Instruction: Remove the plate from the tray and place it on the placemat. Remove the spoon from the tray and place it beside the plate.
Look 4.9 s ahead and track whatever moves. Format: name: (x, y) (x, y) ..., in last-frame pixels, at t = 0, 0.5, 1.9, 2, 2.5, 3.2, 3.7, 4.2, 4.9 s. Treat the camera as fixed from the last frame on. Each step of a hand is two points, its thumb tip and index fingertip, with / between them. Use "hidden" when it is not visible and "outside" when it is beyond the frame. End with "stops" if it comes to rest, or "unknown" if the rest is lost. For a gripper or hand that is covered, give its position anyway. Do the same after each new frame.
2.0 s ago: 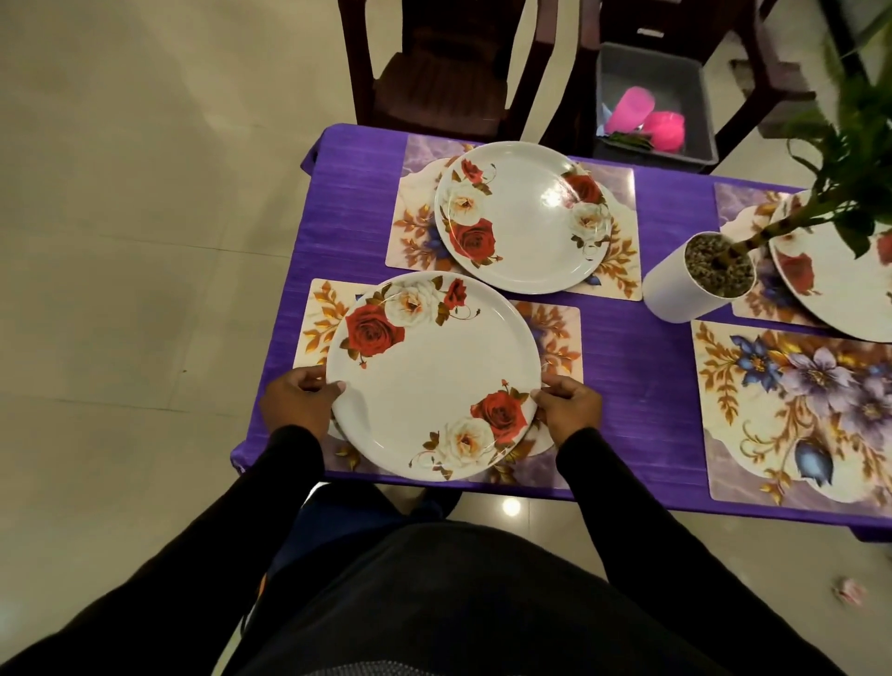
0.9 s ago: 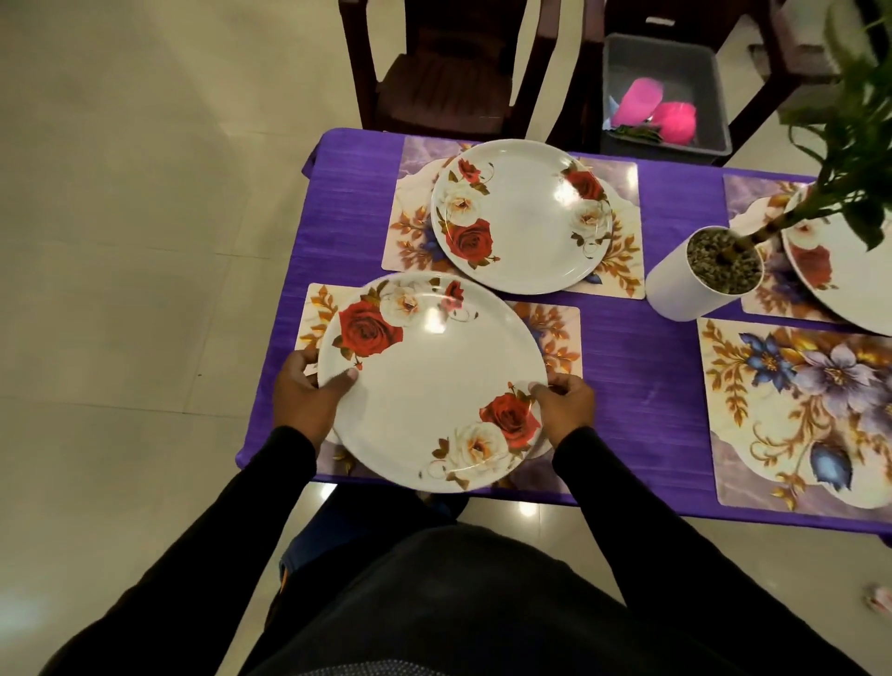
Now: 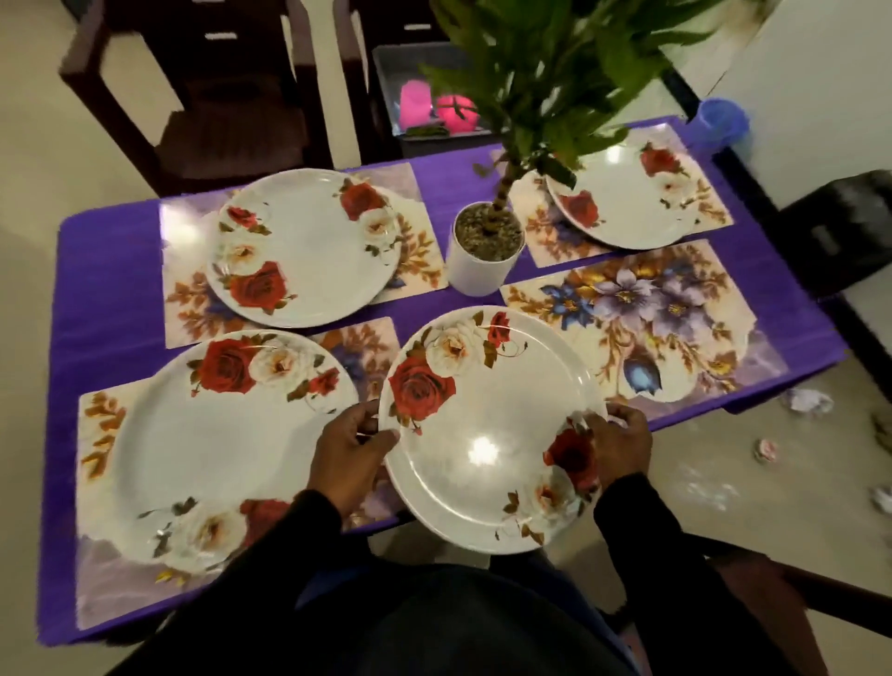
white plate with rose pattern: (492, 429) (615, 370) (603, 351) (602, 352) (606, 348) (586, 356) (586, 356) (586, 356) hidden
left hand: (393, 433)/(395, 408) (556, 389)/(559, 373) (558, 364)/(545, 364) (558, 364)/(545, 363) (568, 353)/(546, 355) (783, 300)/(780, 293) outside outside (821, 23)/(815, 29)
right hand: (585, 414)/(601, 407) (711, 337)/(711, 328) (721, 316)/(714, 314) (721, 317)/(713, 314) (716, 309)/(712, 299) (821, 288)/(829, 281) outside outside (834, 14)/(827, 19)

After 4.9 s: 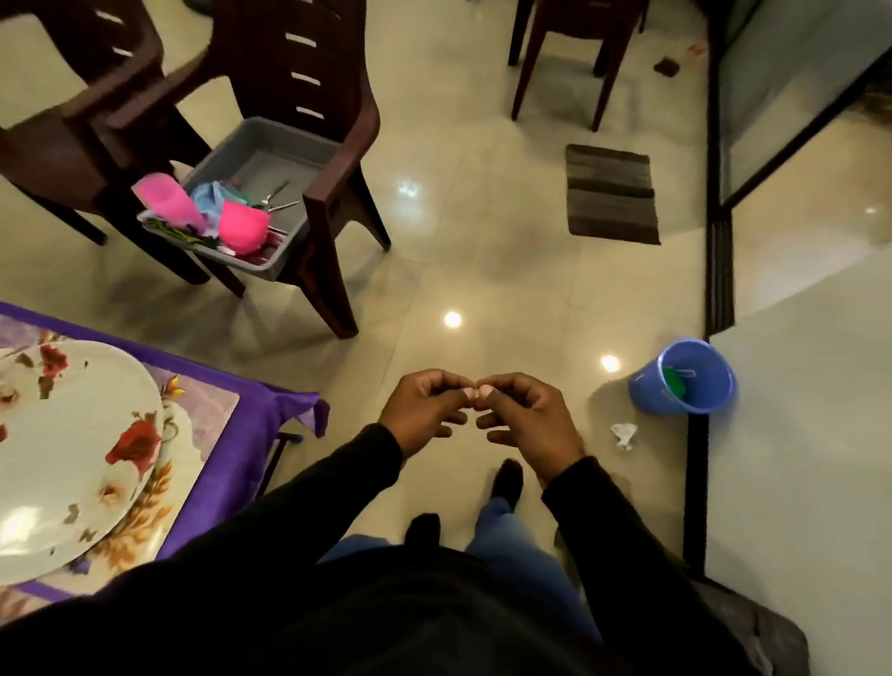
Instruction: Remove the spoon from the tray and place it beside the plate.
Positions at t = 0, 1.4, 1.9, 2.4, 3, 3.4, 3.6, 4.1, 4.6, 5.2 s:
bright pink plastic bowls: (243, 227) (231, 211) (239, 210) (255, 158) stops
left hand: (472, 388)/(476, 389) (229, 202)/(219, 222) (231, 197)/(206, 208) (250, 162)/(247, 170) (261, 232)/(256, 244) (264, 236)/(258, 249) (266, 238)/(263, 242) (269, 240)/(271, 235) (265, 232)/(264, 229) (260, 222)/(262, 222)
right hand: (481, 390)/(477, 390) (234, 177)/(243, 179) (244, 201)/(243, 194) (267, 149)/(261, 148) (267, 222)/(266, 225) (262, 224)/(264, 231) (264, 224)/(265, 229) (266, 227)/(264, 228) (262, 226)/(260, 227) (255, 220)/(252, 222)

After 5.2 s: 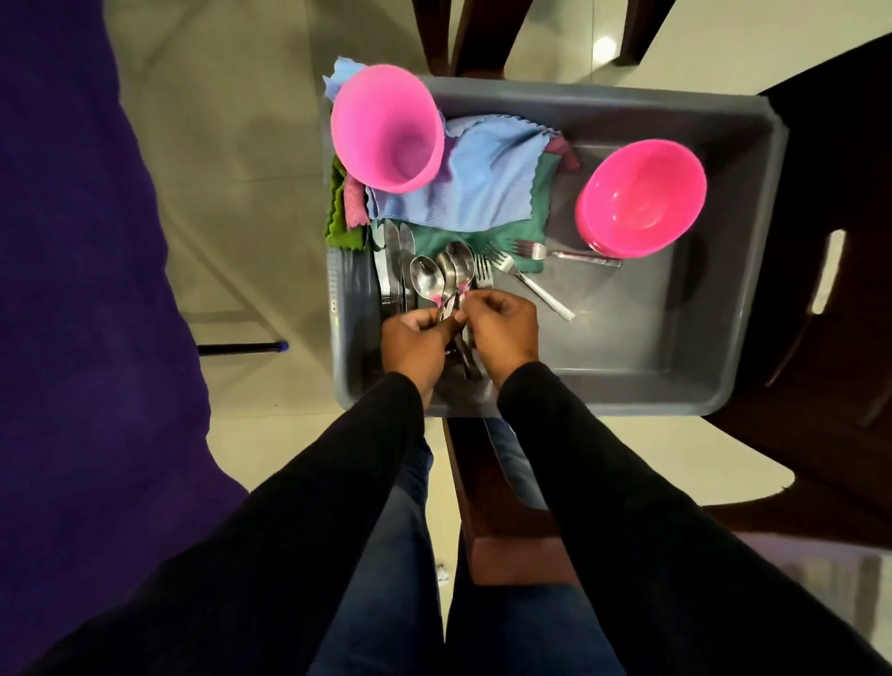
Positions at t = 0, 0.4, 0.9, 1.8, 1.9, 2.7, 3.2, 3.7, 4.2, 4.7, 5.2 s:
steel spoon: (463, 293) (479, 289) (482, 342) outside outside outside outside outside outside outside outside
steel spoon: hidden hidden (473, 339) outside outside outside outside outside outside outside outside
steel spoon: (449, 314) (457, 301) (440, 367) outside outside outside outside outside outside outside outside
steel spoon: hidden hidden (394, 347) outside outside outside outside outside outside outside outside
left hand: (463, 319)/(465, 324) (465, 318)/(470, 319) (423, 361)/(442, 381) outside outside outside outside outside outside outside outside
right hand: (465, 308)/(459, 302) (458, 295)/(462, 301) (449, 344)/(445, 361) outside outside outside outside outside outside outside outside

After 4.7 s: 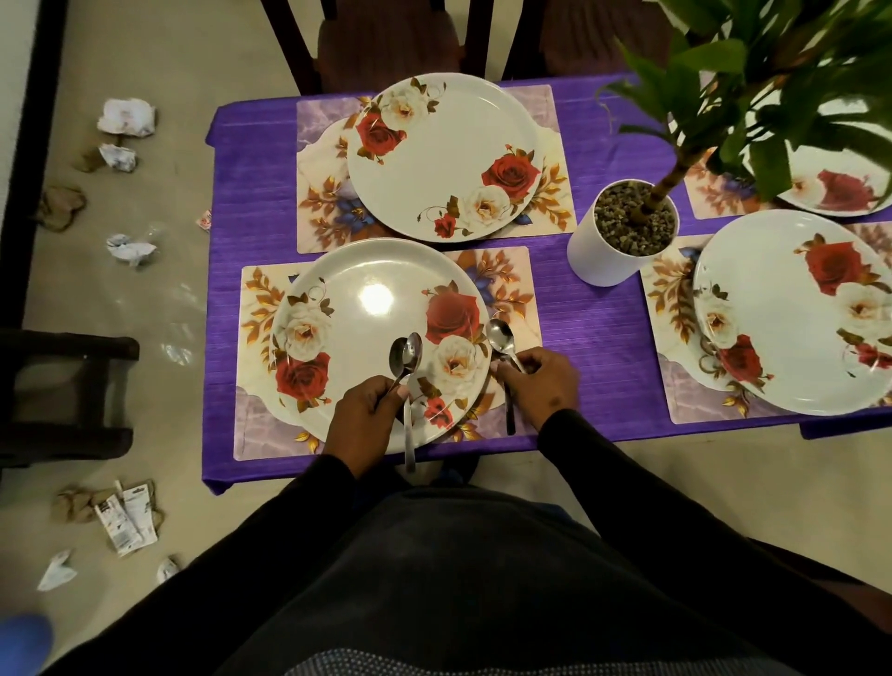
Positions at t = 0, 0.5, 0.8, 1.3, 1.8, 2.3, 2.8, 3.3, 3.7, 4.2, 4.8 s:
steel spoon: (524, 372) (530, 361) (519, 377) (562, 393) (749, 376) (875, 338) outside outside outside stops
steel spoon: (408, 403) (424, 394) (435, 397) (481, 406) (665, 392) (754, 366) (744, 351) (731, 359) (722, 362) (713, 358) (722, 359)
steel spoon: (386, 392) (403, 381) (411, 382) (457, 390) (645, 375) (733, 351) (725, 335) (718, 345) (708, 351) (698, 348) (707, 351)
left hand: (400, 388)/(404, 407) (414, 378)/(420, 397) (427, 376)/(432, 398) (476, 385)/(478, 407) (660, 375)/(663, 397) (750, 347)/(745, 370) (732, 336)/(745, 345) (721, 348)/(736, 358) (715, 348)/(722, 360) (710, 348)/(710, 361) (718, 349)/(720, 365)
right hand: (497, 360)/(508, 364) (534, 350)/(524, 352) (520, 366)/(511, 368) (556, 380)/(550, 389) (731, 370)/(728, 373) (859, 334)/(853, 335) outside outside outside stops

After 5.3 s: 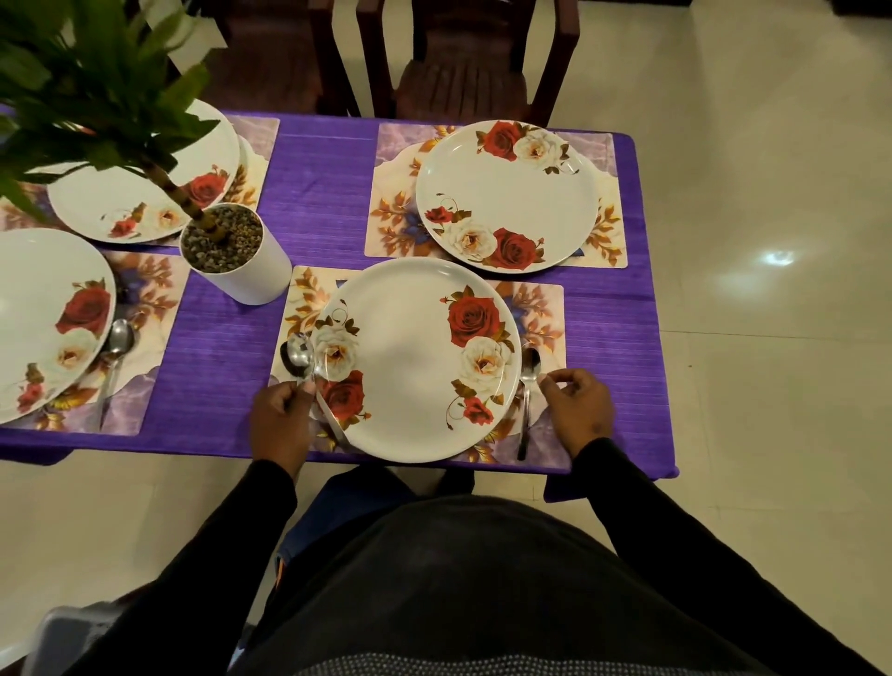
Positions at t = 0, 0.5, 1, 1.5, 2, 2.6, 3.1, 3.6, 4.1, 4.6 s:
steel spoon: (318, 393) (405, 407) (455, 401) (612, 359) (692, 335) (733, 234) (847, 101) outside outside outside
steel spoon: (295, 383) (385, 390) (439, 383) (545, 342) (634, 367) (707, 293) (783, 158) (697, 78) (604, 17) (554, 48)
left hand: (309, 382)/(317, 403) (394, 388)/(409, 399) (447, 384)/(456, 395) (547, 334)/(568, 351) (638, 366)/(642, 349) (702, 287)/(721, 287) (785, 150)/(776, 148) (703, 70)/(694, 78) (602, 9)/(600, 12) (558, 51)/(556, 37)
right hand: (546, 372)/(552, 377) (437, 390)/(434, 406) (448, 430)/(452, 430) (608, 380)/(599, 381) (693, 352)/(691, 354) (742, 252)/(729, 254) (841, 116)/(833, 120) (768, 1)/(763, 7) outside outside

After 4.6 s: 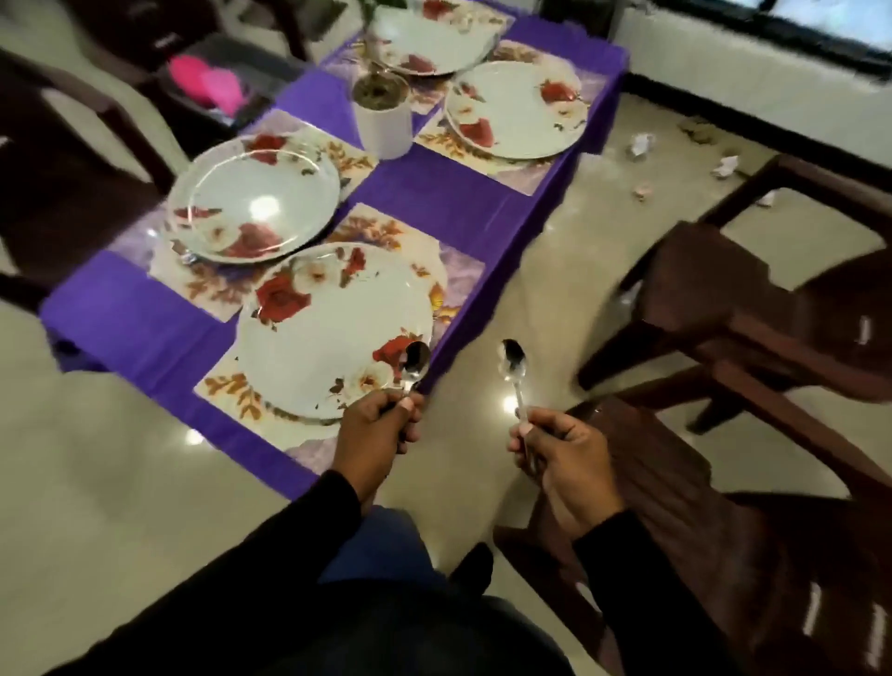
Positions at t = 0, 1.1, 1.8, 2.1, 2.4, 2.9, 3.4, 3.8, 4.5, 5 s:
steel spoon: (521, 404) (382, 259) (416, 262) (419, 264) (419, 265) (418, 266) (417, 266) (414, 257) stops
steel spoon: (406, 393) (270, 431) (298, 429) (297, 431) (297, 431) (296, 433) (296, 431) (287, 442) (431, 246) (502, 145)
left hand: (405, 404)/(421, 407) (278, 411)/(285, 422) (300, 409)/(306, 426) (301, 411)/(307, 426) (301, 412)/(307, 428) (298, 414)/(307, 431) (296, 414)/(306, 427) (289, 441)/(298, 426) (432, 239)/(439, 246) (497, 141)/(498, 145)
right hand: (519, 429)/(518, 418) (398, 275)/(391, 273) (430, 268)/(416, 262) (429, 273)/(411, 259) (427, 276)/(409, 259) (428, 280)/(408, 260) (427, 285)/(408, 261) (420, 265)/(413, 243) (450, 245)/(450, 245) (510, 147)/(509, 146)

